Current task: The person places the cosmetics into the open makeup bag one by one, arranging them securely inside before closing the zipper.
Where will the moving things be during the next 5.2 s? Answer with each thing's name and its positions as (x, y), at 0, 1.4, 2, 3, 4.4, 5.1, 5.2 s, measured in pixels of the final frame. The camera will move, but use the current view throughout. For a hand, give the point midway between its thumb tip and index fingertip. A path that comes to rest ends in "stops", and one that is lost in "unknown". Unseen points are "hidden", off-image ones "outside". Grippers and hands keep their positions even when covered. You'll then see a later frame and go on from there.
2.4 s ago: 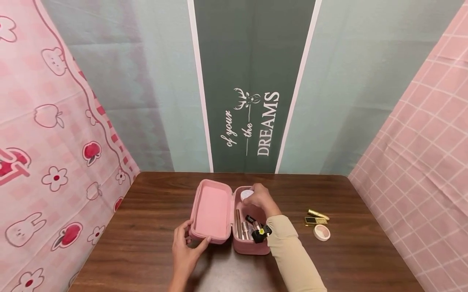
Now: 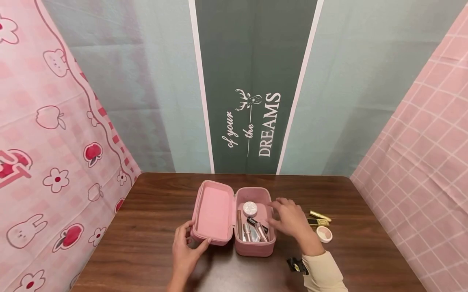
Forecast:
round peach powder compact: (324, 234) (324, 234) (325, 234) (324, 235) (310, 215) (293, 196) (289, 195)
right hand: (274, 214) (315, 237) (335, 232) (332, 238) (316, 217) (299, 199) (295, 197)

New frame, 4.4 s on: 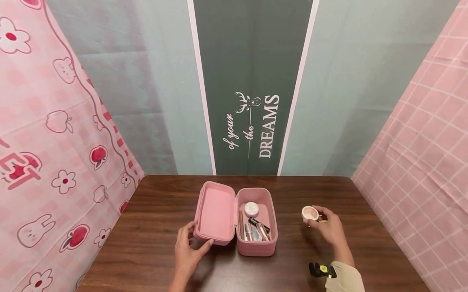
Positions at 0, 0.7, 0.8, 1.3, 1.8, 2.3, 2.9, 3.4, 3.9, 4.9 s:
round peach powder compact: (310, 213) (293, 195) (289, 194) (271, 193) (258, 194) (254, 195) (251, 201) (247, 210) stops
right hand: (316, 216) (299, 199) (295, 196) (277, 197) (264, 197) (259, 200) (256, 205) (254, 204) (250, 204) (277, 217)

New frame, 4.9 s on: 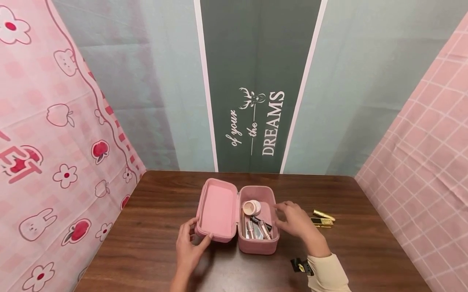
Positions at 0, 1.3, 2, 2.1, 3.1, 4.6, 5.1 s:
black and gold rectangular lipstick: (321, 221) (321, 221) (321, 221) (320, 221) (310, 220) (302, 215) (294, 208)
right hand: (280, 216) (320, 228) (332, 224) (331, 225) (318, 225) (309, 219) (300, 212)

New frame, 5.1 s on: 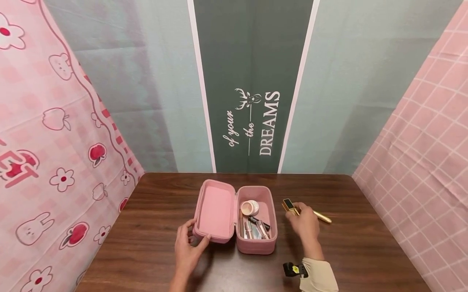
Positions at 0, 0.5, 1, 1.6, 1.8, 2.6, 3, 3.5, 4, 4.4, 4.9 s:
black and gold rectangular lipstick: (291, 208) (280, 201) (271, 197) (266, 193) (265, 212) stops
right hand: (298, 211) (287, 205) (277, 202) (273, 198) (272, 199) (268, 203) (283, 208) (300, 214) (313, 214) (323, 213) (326, 217)

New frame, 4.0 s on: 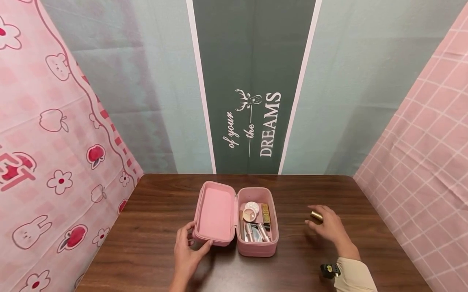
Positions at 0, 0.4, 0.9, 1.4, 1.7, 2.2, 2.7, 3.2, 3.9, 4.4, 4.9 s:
slim gold tube: (317, 217) (321, 218) (321, 218) (319, 217) (319, 218) (318, 217) (314, 213) (304, 208) (283, 203) (270, 200) (264, 213)
right hand: (315, 217) (324, 216) (327, 219) (324, 220) (325, 221) (325, 221) (320, 216) (311, 211) (288, 205) (275, 202) (271, 201)

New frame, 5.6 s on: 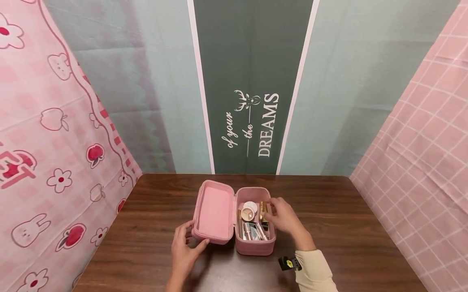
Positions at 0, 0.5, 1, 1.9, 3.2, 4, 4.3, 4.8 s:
pink makeup case with hinged lid: (235, 218) (235, 218) (236, 219) (237, 217) (246, 217) (250, 216) (252, 215) (256, 217)
left hand: (204, 234) (202, 233) (199, 236) (202, 231) (225, 226) (237, 227) (245, 229) (257, 235)
right hand: (270, 210) (276, 227) (279, 238) (279, 240) stops

